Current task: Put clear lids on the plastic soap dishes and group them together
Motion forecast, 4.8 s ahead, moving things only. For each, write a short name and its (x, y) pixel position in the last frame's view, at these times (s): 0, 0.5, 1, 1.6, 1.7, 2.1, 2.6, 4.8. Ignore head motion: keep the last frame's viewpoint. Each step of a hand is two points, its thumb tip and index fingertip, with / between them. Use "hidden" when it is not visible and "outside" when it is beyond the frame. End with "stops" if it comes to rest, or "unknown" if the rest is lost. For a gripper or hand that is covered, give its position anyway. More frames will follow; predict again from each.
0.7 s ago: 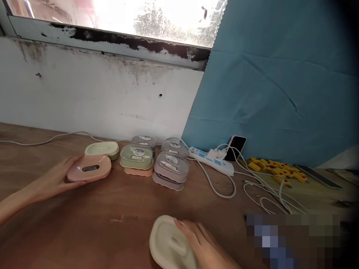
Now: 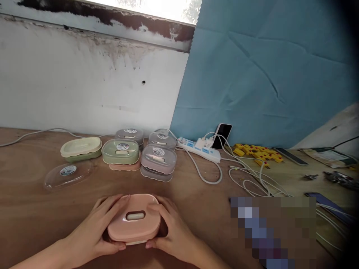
pink soap dish shell: (135, 218) (132, 232) (132, 234) (145, 201) (143, 205) (137, 218) (133, 220) (147, 191)
cream soap dish tray: (136, 242) (133, 260) hidden hidden hidden hidden hidden hidden
clear lid with label: (68, 174) (68, 174) (68, 174) (104, 195) (110, 199) (135, 213) (132, 216) (147, 186)
cream soap dish tray: (81, 146) (81, 146) (81, 146) (81, 146) (81, 146) hidden hidden (104, 254)
left hand: (118, 239)/(128, 198) (114, 255)/(119, 206) (111, 259)/(126, 213) unknown
right hand: (145, 254)/(146, 207) outside/(147, 223) outside/(144, 220) (156, 219)/(160, 192) (154, 224)/(159, 193) (144, 250)/(154, 194) (143, 248)/(145, 203) outside/(130, 268)

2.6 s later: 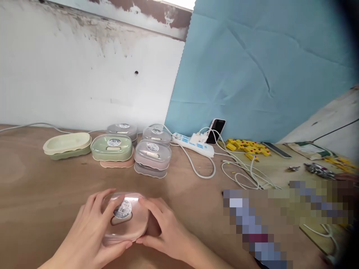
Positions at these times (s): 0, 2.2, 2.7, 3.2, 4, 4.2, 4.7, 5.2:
pink soap dish shell: (126, 218) (141, 188) stops
clear lid with label: (125, 214) (141, 183) stops
green soap dish shell: hidden hidden (54, 234) outside (118, 250) (117, 251) (120, 250) outside
cream soap dish tray: hidden (95, 256) (123, 248) (146, 247) (124, 242) (124, 242) (124, 241) hidden
clear lid with label: hidden (73, 160) (73, 160) (73, 160) (73, 160) (74, 159) (51, 180) (110, 264)
left hand: (127, 233)/(126, 201) outside/(74, 254) (38, 253)/(47, 199) outside/(80, 222) (76, 200)/(78, 177) (76, 175)/(64, 149) (23, 189)/(48, 187) outside/(95, 245)
right hand: (137, 247)/(138, 201) outside outside/(152, 213) outside/(154, 210) outside/(134, 220) outside/(136, 214) outside/(144, 207) outside/(139, 216)

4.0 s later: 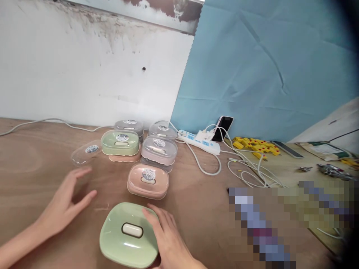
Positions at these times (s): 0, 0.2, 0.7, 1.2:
green soap dish shell: (129, 235) (128, 235) (131, 233) (120, 250)
clear lid with label: (87, 152) (86, 153) (67, 170) (122, 246)
left hand: (90, 189)/(90, 169) (88, 167)/(77, 143) (45, 177)/(64, 177) outside/(107, 229)
right hand: outside/(142, 211) outside/(144, 205) outside/(151, 199) outside/(146, 207)

